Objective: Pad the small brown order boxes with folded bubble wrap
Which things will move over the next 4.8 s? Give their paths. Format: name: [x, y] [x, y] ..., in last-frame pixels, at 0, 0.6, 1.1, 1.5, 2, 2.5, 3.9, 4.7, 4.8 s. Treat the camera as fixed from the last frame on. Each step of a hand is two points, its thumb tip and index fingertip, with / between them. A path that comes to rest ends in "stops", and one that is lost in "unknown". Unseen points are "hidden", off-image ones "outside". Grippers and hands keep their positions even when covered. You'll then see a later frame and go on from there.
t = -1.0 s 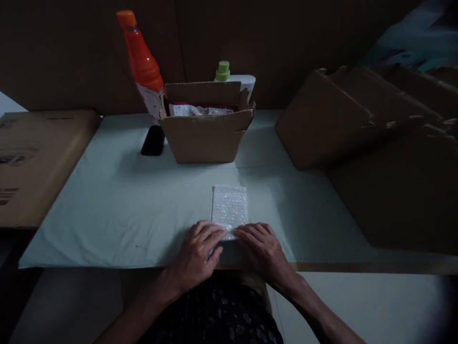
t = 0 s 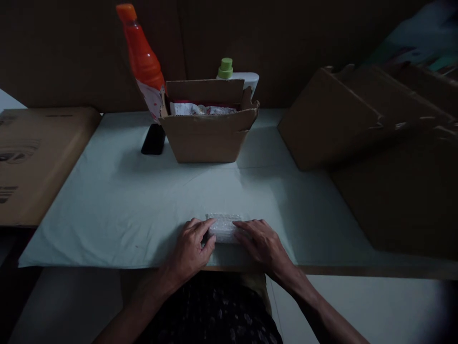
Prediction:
small brown cardboard box with snack packets: [208, 127] [208, 127] [208, 127] [209, 133] [189, 182] [175, 176] [418, 241] [433, 219] [429, 220]
bubble wrap piece: [223, 228] [218, 233] [237, 225] [302, 169] [188, 178] [182, 179] [430, 173] stops
left hand: [211, 233]/[218, 220] [209, 236]/[210, 210] [195, 140]/[197, 116] [183, 157]/[196, 157] [162, 215]/[178, 211] [163, 213]/[166, 198] [309, 216]/[312, 197] [313, 235]/[327, 204] [313, 237]/[327, 205]
right hand: [238, 231]/[231, 224] [232, 236]/[233, 234] [247, 221]/[247, 222] [320, 168]/[318, 155] [195, 170]/[197, 172] [189, 174]/[192, 172] [402, 295]/[406, 290] [343, 278]/[381, 269] [343, 278]/[378, 269]

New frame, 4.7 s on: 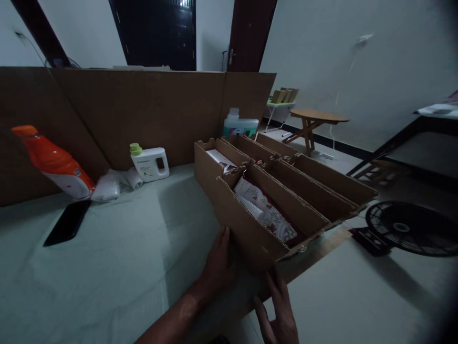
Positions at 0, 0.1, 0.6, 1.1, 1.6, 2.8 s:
small brown cardboard box with snack packets: [266, 218] [265, 220] [262, 222] [243, 220] stops
bubble wrap piece: [249, 199] [249, 199] [249, 199] [249, 199] [249, 199] [249, 183]
left hand: [230, 261]/[229, 228] [231, 263]/[229, 228] [233, 263]/[233, 231] [163, 254]/[168, 243] [163, 262]/[165, 245] [163, 263]/[168, 248]
right hand: [258, 294]/[265, 270] [258, 294]/[265, 271] [258, 294]/[252, 280] [250, 290]/[239, 276] [249, 288]/[238, 275] [256, 180]/[263, 188]

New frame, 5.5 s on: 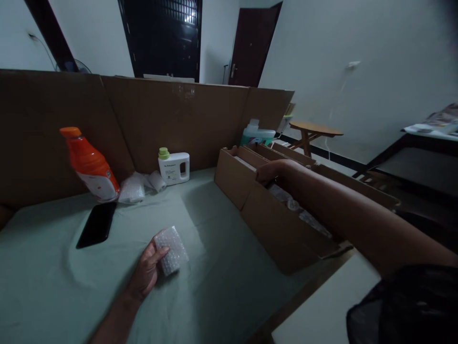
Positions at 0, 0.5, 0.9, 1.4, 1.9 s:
bubble wrap piece: [171, 250] [171, 247] [168, 244] [163, 235] [143, 174]
bubble wrap piece: hidden hidden [215, 141] [162, 205] [162, 205]
left hand: [171, 244]/[168, 231] [169, 244]/[168, 230] [161, 243]/[161, 234] [150, 238]/[152, 226] [139, 230]/[147, 224]

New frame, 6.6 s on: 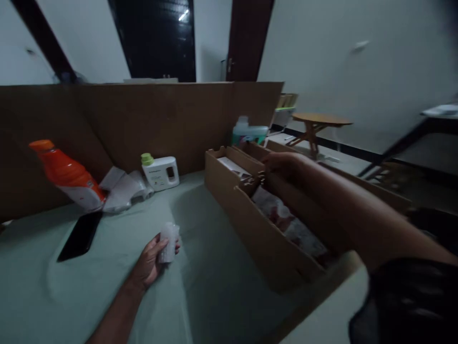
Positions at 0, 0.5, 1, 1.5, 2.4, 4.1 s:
bubble wrap piece: [168, 243] [166, 236] [154, 229] [120, 230] [119, 189] hidden
bubble wrap piece: hidden hidden [169, 150] [119, 184] hidden hidden
left hand: [174, 239]/[172, 233] [165, 233]/[170, 229] [153, 226]/[158, 221] [115, 225]/[126, 219] [103, 223]/[115, 215] [217, 230]/[218, 227]

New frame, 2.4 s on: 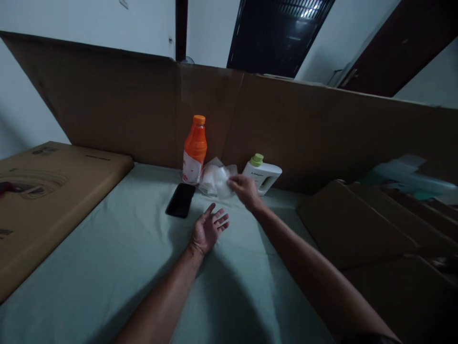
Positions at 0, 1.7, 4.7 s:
left hand: [211, 209]/[216, 205] [329, 289]/[324, 283] [247, 310]/[227, 269]
right hand: [227, 183]/[225, 185] outside unknown

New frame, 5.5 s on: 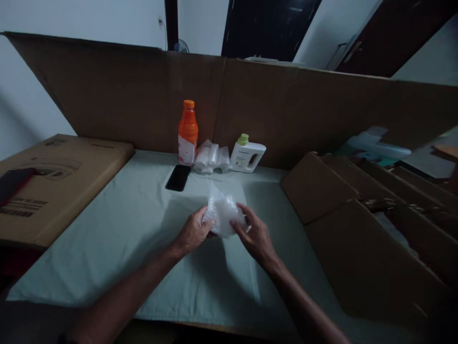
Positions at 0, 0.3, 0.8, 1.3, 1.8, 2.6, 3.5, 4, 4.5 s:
flat bubble wrap piece: [215, 210] [208, 207] [212, 209] [210, 203] [208, 156] stops
curled bubble wrap piece: [232, 214] [227, 200] [241, 193] [241, 193] [241, 193] [224, 137] [198, 153] stops
left hand: [217, 222]/[217, 216] [205, 211]/[199, 198] [201, 212]/[200, 205] [183, 192]/[190, 196] [189, 196]/[191, 197] [190, 200]/[193, 198] [189, 202]/[193, 199] [183, 189]/[177, 177] [182, 185]/[175, 175]
right hand: [231, 220]/[232, 205] [224, 208]/[228, 196] [244, 202]/[251, 192] [215, 203]/[212, 204] [224, 140]/[226, 139] [224, 145]/[225, 138] [241, 228]/[236, 218] [242, 230]/[236, 223] [242, 230]/[236, 224]

